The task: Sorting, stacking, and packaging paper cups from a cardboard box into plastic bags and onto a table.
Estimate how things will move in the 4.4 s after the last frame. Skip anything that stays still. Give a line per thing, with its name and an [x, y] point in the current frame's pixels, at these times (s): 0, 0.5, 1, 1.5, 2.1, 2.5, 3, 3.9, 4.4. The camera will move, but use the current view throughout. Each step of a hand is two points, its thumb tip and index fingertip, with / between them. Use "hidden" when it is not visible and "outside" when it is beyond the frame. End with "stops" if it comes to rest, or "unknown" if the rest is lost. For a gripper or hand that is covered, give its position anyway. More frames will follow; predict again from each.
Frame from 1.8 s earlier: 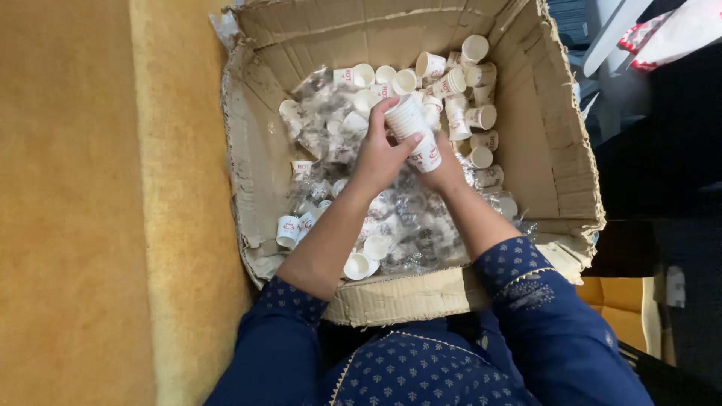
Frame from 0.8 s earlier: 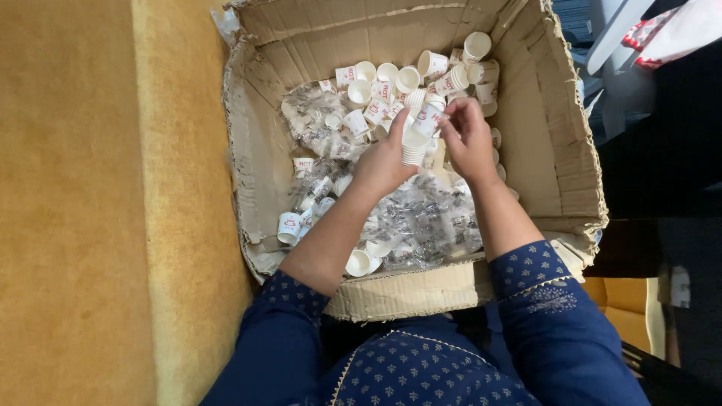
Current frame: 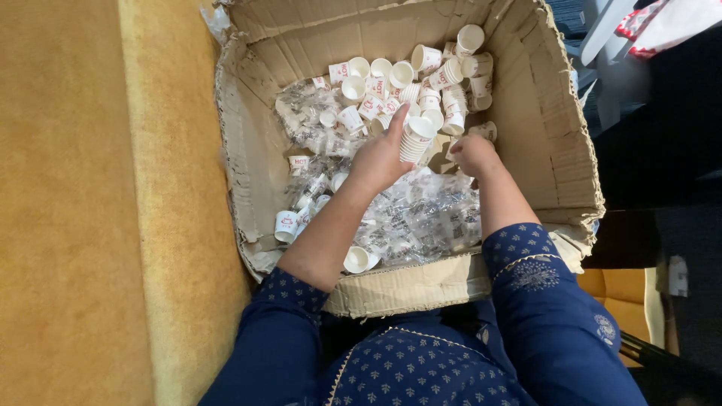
tall stack of paper cups: [415, 141] [411, 148] [414, 143] [409, 143] [448, 122] [413, 144] [430, 138] [418, 149] [427, 142]
white paper cup: [351, 117] [351, 117] [351, 117] [351, 117] [357, 111] [397, 119] hidden hidden hidden
left hand: [411, 167]/[402, 102] [414, 171]/[411, 106] [410, 170]/[406, 112] [411, 168]/[408, 103] [359, 123]/[352, 95] [392, 114]/[390, 107] [373, 130]/[375, 107] [400, 123]/[404, 121] [362, 105]/[355, 96]
right hand: [453, 155]/[451, 153] [423, 139]/[421, 134] [478, 184]/[479, 183] [424, 135]/[419, 123] [434, 141]/[458, 88] [411, 171]/[413, 111] [421, 162]/[434, 110] [413, 176]/[418, 123] [418, 169]/[428, 111]

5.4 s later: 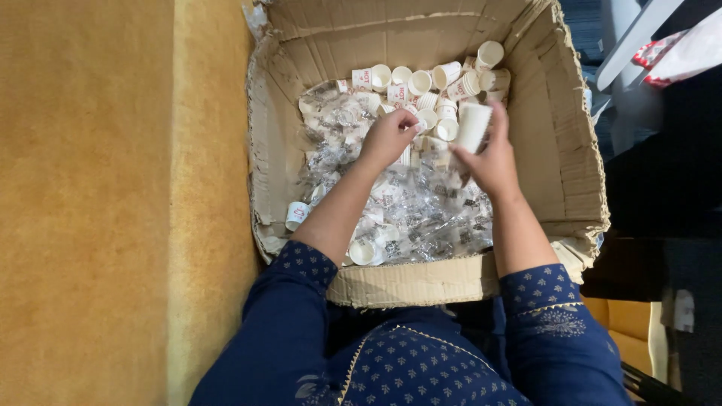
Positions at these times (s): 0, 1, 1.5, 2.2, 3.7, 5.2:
tall stack of paper cups: [470, 130] [519, 124] [516, 127] [516, 128] [508, 135] [465, 168]
clear plastic bag: hidden [454, 179] [462, 173] [465, 170] [463, 161] [447, 170]
left hand: [420, 126]/[416, 124] [440, 182]/[440, 174] [445, 203]/[450, 179] [447, 189]/[441, 183] [463, 174]/[458, 127] [449, 183]/[455, 149]
right hand: [452, 148]/[492, 99] [496, 131]/[552, 108] [492, 135]/[546, 109] [490, 136]/[548, 108] [481, 148]/[543, 125] [471, 175]/[480, 134]

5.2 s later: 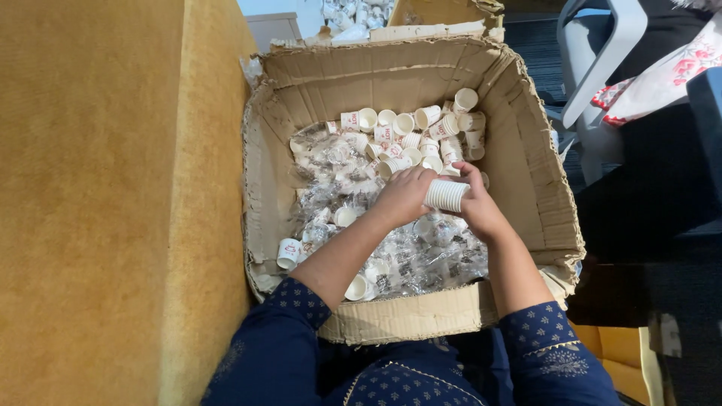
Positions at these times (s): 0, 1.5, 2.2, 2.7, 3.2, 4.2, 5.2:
tall stack of paper cups: [443, 195] [445, 197] [447, 188] [433, 205] [430, 208] [452, 168] outside
clear plastic bag: [426, 197] [456, 195] [462, 175] [441, 190] [438, 195] [452, 166] outside
left hand: [429, 209]/[433, 178] [454, 213]/[449, 161] [454, 196]/[447, 167] [449, 185]/[443, 165] [442, 179]/[435, 169] [432, 192]/[437, 168] outside
right hand: [449, 202]/[455, 164] [475, 173]/[475, 173] [494, 168]/[491, 166] [454, 186]/[449, 185] [453, 186]/[451, 188] [436, 196]/[466, 167] outside

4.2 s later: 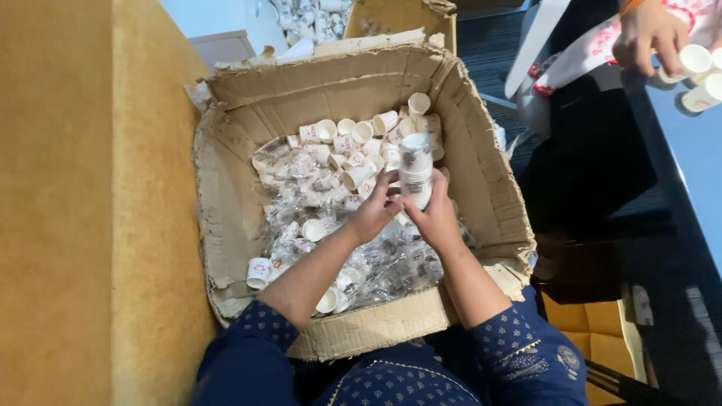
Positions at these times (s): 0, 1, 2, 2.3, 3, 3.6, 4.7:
tall stack of paper cups: [415, 171] outside outside outside hidden hidden hidden
clear plastic bag: [415, 169] outside outside outside hidden hidden hidden
left hand: [396, 198]/[402, 171] [705, 323]/outside [708, 338]/outside [571, 285]/[624, 233] [346, 176]/[340, 156] [358, 178]/[352, 165] [355, 196]/[363, 173]
right hand: [403, 200]/[429, 168] outside outside outside [425, 168]/[434, 153] [387, 205]/[391, 198] [410, 147]/[421, 132]

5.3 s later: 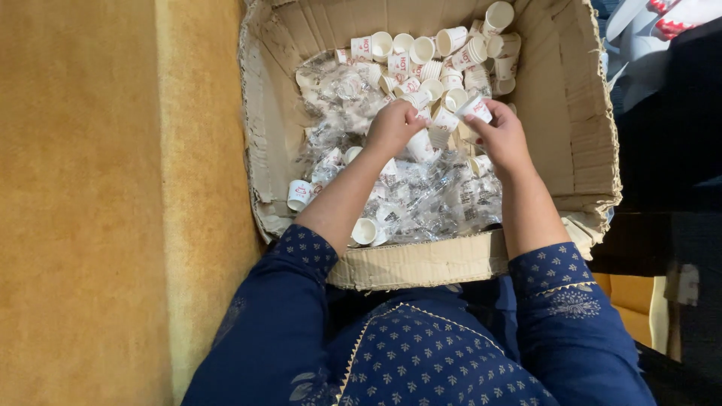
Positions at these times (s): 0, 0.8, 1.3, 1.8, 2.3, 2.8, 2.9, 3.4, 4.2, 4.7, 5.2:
short stack of paper cups: [475, 111] [462, 120] [476, 113] [446, 131] [463, 115] [482, 111] [483, 112] [484, 113] [484, 114] [481, 111] [487, 118]
white paper cup: hidden hidden [425, 135] [433, 115] hidden hidden hidden hidden hidden hidden hidden
white paper cup: hidden hidden hidden hidden hidden hidden hidden hidden [416, 78] [439, 62] [437, 69]
left hand: [428, 130]/[407, 128] [435, 115]/[430, 110] [425, 149]/[422, 117] [445, 129]/[433, 92] [406, 113]/[404, 106] [416, 130]/[424, 122] [399, 133]/[395, 131] [380, 122]/[385, 119] [401, 86]/[406, 79] [414, 78]/[419, 77] [423, 76]/[415, 72]
right hand: [468, 116]/[473, 105] [450, 129]/[471, 104] [463, 119]/[483, 97] [441, 150]/[452, 100] [453, 129]/[470, 97] [469, 120]/[494, 93] [469, 121]/[494, 94] [470, 122]/[494, 94] [470, 123]/[495, 94] [467, 120]/[490, 88] [495, 125]/[484, 87]

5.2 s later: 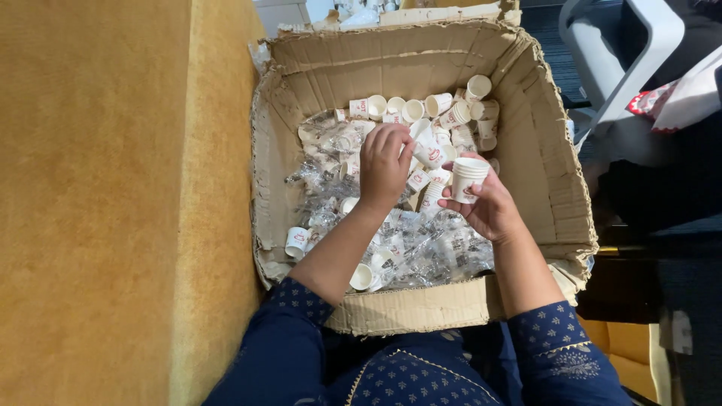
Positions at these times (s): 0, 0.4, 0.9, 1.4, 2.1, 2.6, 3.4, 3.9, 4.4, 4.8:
short stack of paper cups: [468, 180] [464, 179] [478, 171] [482, 172] [479, 174] [485, 173] [489, 170] [485, 177] [455, 193] [448, 195]
white paper cup: hidden hidden hidden hidden hidden [417, 198] [417, 198] [412, 203] [444, 179] [446, 191]
left hand: [413, 144]/[406, 141] [430, 157]/[426, 151] [427, 155]/[429, 142] [410, 144]/[418, 134] [391, 133]/[413, 122] [411, 148]/[418, 125] [374, 172]/[366, 143] [408, 202]/[416, 188] [440, 176]/[441, 169] [450, 190]/[448, 192]
right hand: [475, 187]/[465, 155] [469, 185]/[458, 161] [478, 176]/[476, 151] [483, 176]/[482, 152] [481, 178]/[480, 153] [484, 177]/[487, 153] [488, 175]/[492, 151] [483, 180]/[488, 156] [448, 208]/[459, 175] [441, 210]/[449, 178]

